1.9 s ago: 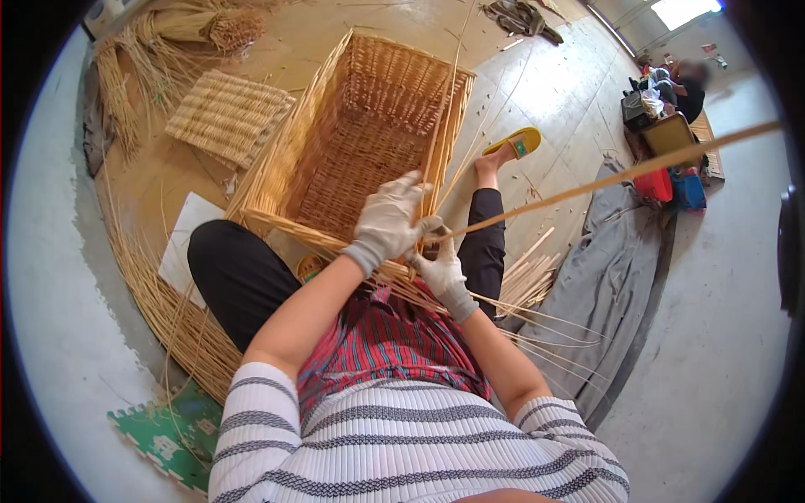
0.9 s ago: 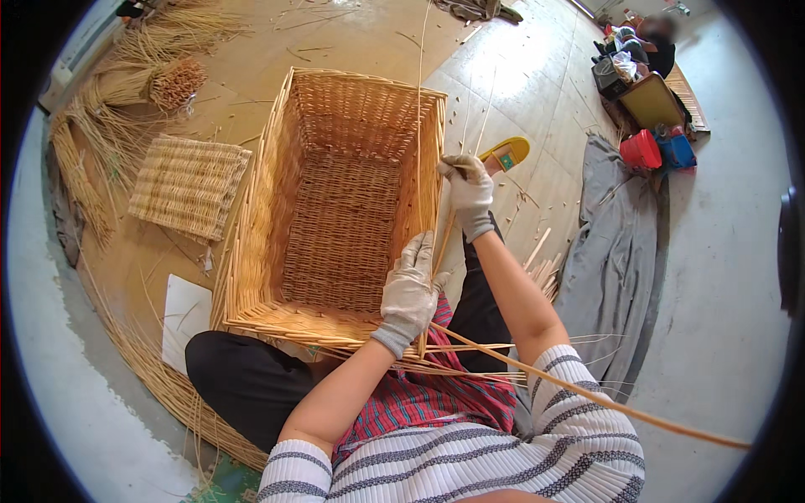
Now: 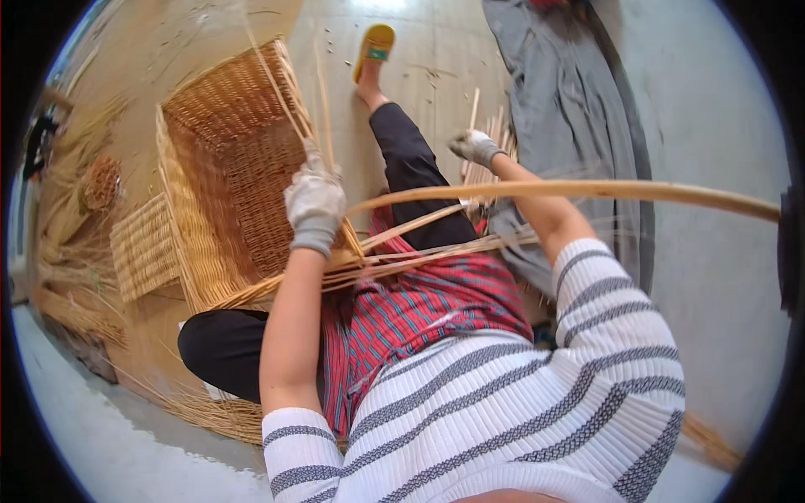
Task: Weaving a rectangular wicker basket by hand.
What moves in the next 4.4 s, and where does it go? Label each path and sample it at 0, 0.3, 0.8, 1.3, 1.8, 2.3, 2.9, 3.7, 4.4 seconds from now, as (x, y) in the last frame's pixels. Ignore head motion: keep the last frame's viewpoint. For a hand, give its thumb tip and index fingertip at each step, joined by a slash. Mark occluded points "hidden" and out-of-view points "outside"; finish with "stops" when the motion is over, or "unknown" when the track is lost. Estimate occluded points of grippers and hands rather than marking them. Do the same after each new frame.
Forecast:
rectangular wicker basket: (245, 182) (244, 182) (248, 177) (233, 179) (242, 176) (233, 176) (236, 176) (225, 187) (227, 190)
red-handled pruning shears: hidden (472, 221) (472, 221) (485, 185) (392, 183) (386, 149) (311, 113) hidden hidden
left hand: (331, 173)/(300, 147) (314, 171)/(290, 152) (339, 173)/(302, 144) (326, 185)/(287, 156) (324, 185)/(283, 154) (320, 196)/(278, 162) (324, 195)/(280, 161) (302, 171)/(274, 161) (272, 149)/(253, 142)
right hand: (441, 141)/(437, 136) (456, 289)/(459, 289) (479, 222)/(486, 221) (475, 188)/(472, 172) (395, 199)/(393, 177) (382, 161)/(384, 146) (317, 122)/(325, 121) (373, 194)/(370, 188) (302, 249)/(313, 186)

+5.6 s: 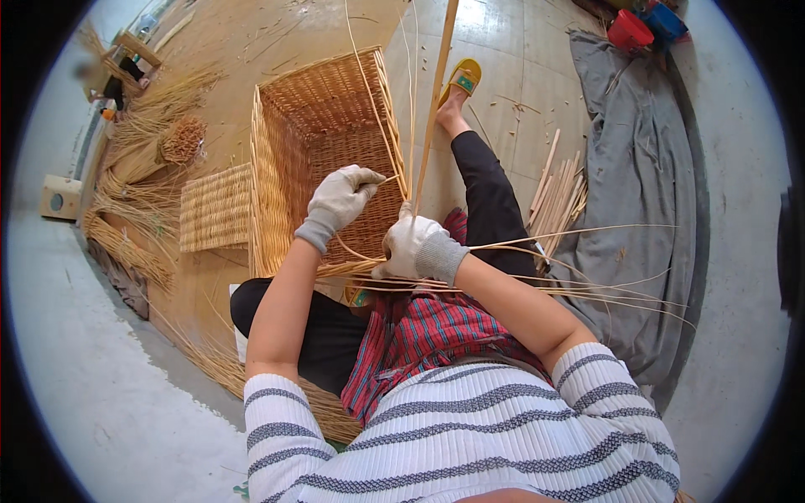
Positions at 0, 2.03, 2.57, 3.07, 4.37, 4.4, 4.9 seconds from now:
rectangular wicker basket: (327, 163) (343, 173) (340, 192) stops
left hand: (375, 188)/(380, 182) (410, 268)/(393, 242) (409, 270)/(389, 232) (414, 275)/(385, 231) (416, 213)/(393, 194) stops
right hand: (377, 275)/(402, 255) (386, 218)/(416, 175) (432, 250)/(433, 238) (449, 258)/(452, 248) (416, 198)/(408, 173) (415, 197)/(409, 173) (428, 203)/(439, 184)

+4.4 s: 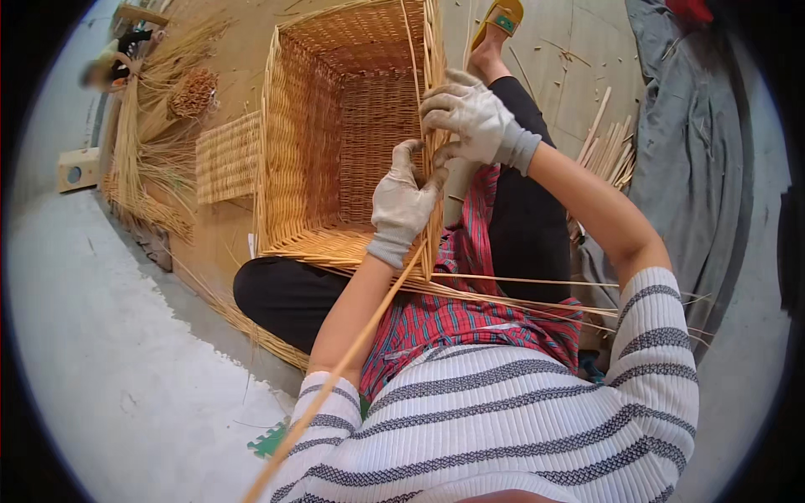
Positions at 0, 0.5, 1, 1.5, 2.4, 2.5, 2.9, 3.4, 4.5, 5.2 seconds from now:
left hand: (446, 172)/(416, 147) (442, 174)/(420, 145) (443, 148)/(438, 154) (455, 147)/(448, 145) (455, 163)/(446, 161) (457, 166)/(448, 165) (438, 153)/(439, 151) (413, 165)/(411, 168) (428, 164)/(421, 154) (373, 148)/(400, 138)
right hand: (442, 155)/(435, 127) (457, 161)/(472, 140) (469, 139)/(459, 130) (523, 172)/(512, 160) (463, 150)/(466, 143) (469, 160)/(469, 156) (452, 151)/(454, 136) (417, 172)/(427, 141) (406, 252)/(428, 236) (403, 163)/(403, 160)

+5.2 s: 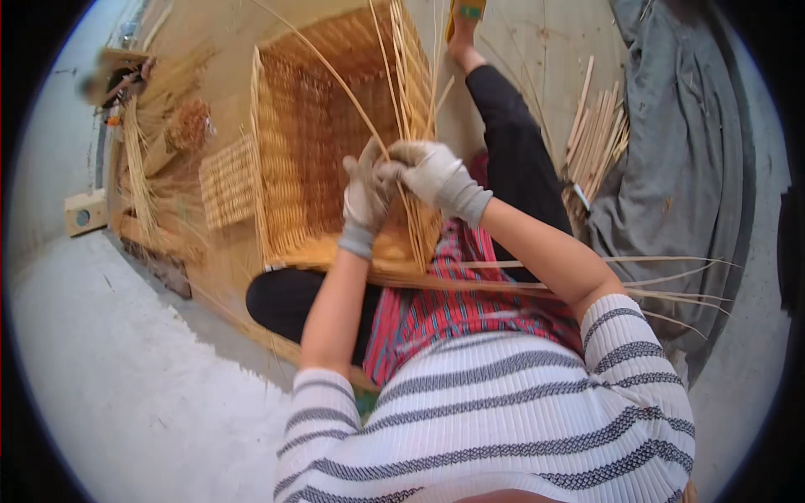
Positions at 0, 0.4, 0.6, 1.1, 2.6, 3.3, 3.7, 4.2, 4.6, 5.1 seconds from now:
left hand: (357, 157)/(384, 143) (440, 180)/(406, 136) (446, 176)/(414, 131) (439, 170)/(414, 127) (367, 164)/(383, 152) (404, 141)/(407, 132) (423, 84)/(387, 80) (432, 203)/(413, 204) (430, 132)/(397, 93) (423, 132)/(394, 96)
right hand: (388, 166)/(388, 164) (406, 31)/(408, 33) (405, 31)/(411, 29) (404, 102)/(404, 90) (423, 169)/(424, 127) (417, 169)/(424, 132) (465, 51)/(466, 43) (430, 114)/(438, 119) (409, 98)/(413, 89) (403, 201)/(425, 177)

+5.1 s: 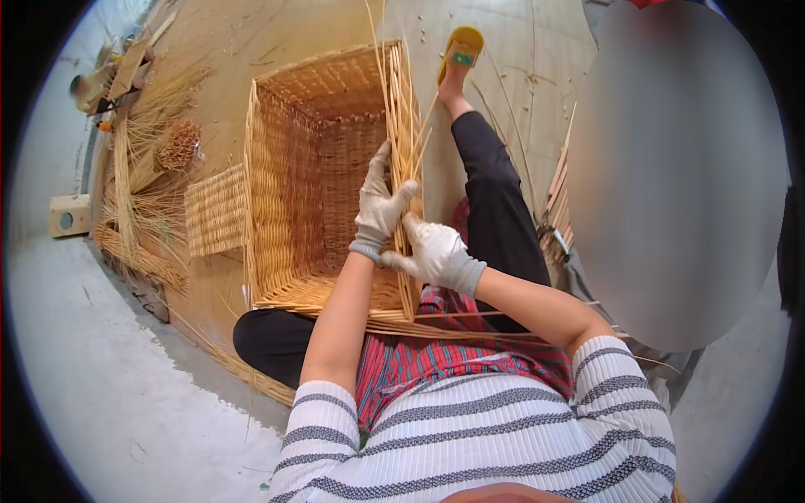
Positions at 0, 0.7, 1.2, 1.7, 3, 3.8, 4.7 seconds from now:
left hand: (416, 181)/(388, 142) (426, 184)/(396, 146) (424, 179)/(392, 145) (420, 162)/(406, 157) (420, 169)/(414, 154) (429, 169)/(416, 173) (414, 177)/(416, 174)
right hand: (392, 249)/(414, 225) (411, 166)/(400, 141) (434, 157)/(445, 140) (441, 148)/(433, 138) (502, 144)/(495, 134) (443, 169)/(449, 168) (405, 148)/(407, 144)

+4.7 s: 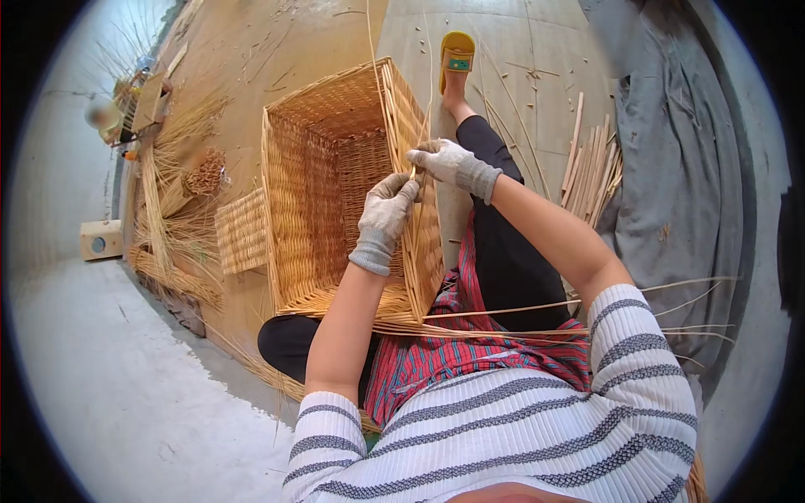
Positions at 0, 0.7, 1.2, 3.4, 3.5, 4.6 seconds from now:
rectangular wicker basket: (350, 199) (336, 198) (333, 195) (350, 188) (349, 188) (347, 181)
left hand: (415, 182)/(418, 179) (418, 177)/(424, 179) (401, 171)/(408, 177) (382, 181)/(380, 187) (382, 181)/(379, 186) (405, 181)/(401, 193)
right hand: (406, 156)/(411, 152) (408, 159)/(410, 160) (405, 156)/(412, 171) (391, 189)/(400, 173) (392, 189)/(401, 173) (401, 210)/(419, 164)

